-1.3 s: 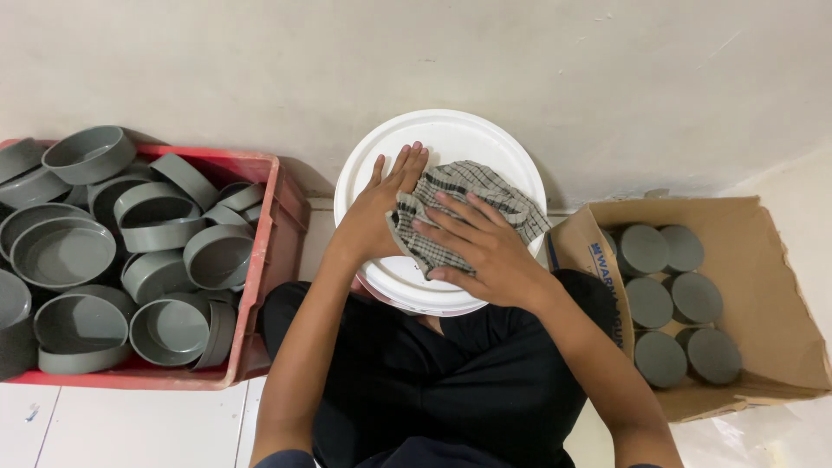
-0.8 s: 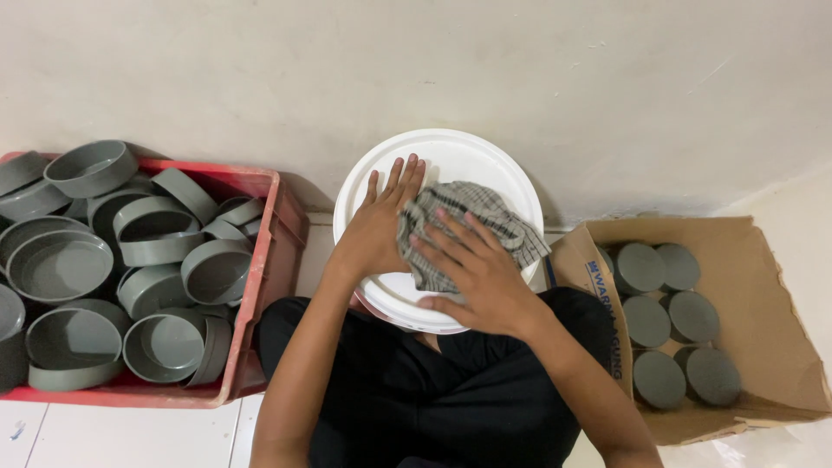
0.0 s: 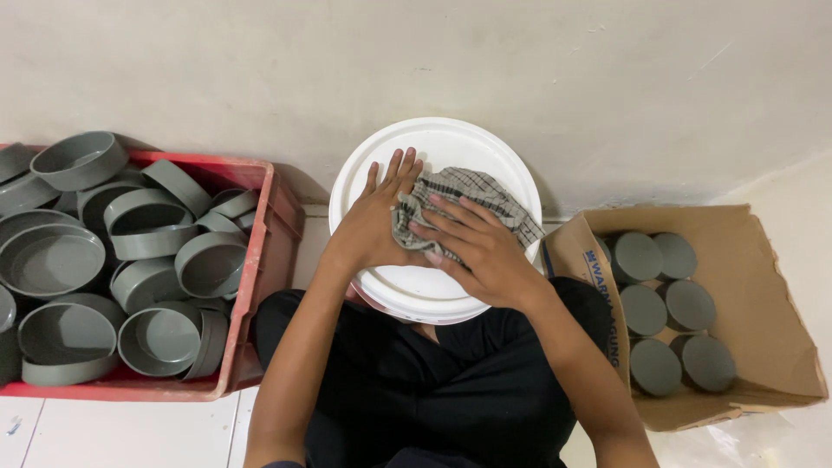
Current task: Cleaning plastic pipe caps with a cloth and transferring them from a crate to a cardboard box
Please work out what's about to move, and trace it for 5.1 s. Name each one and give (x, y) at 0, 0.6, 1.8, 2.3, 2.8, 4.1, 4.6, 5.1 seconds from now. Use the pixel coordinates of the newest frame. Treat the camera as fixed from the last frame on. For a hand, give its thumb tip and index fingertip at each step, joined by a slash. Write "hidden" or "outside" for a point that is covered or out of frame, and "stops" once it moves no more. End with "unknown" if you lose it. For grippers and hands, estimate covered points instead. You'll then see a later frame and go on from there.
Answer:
right hand: (427, 257)/(413, 226) (429, 265)/(412, 236) (410, 304)/(404, 233) (415, 264)/(414, 203) (441, 220)/(435, 188) (432, 248)/(436, 175) (430, 287)/(429, 209) (420, 310)/(415, 235)

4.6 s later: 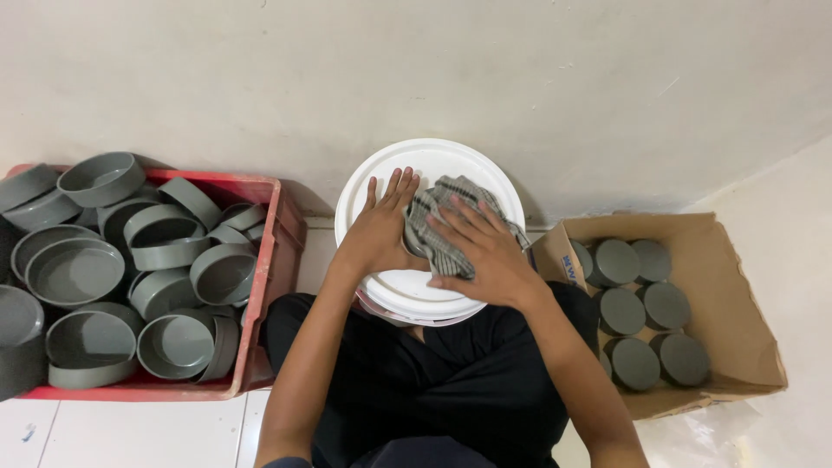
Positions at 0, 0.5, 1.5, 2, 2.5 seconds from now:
grey checked cloth: (460, 224) (458, 233) (463, 210) (463, 206) (458, 214)
right hand: (427, 287)/(425, 220) (419, 307)/(413, 242) (435, 233)/(426, 202) (430, 233)/(438, 190) (414, 280)/(424, 211)

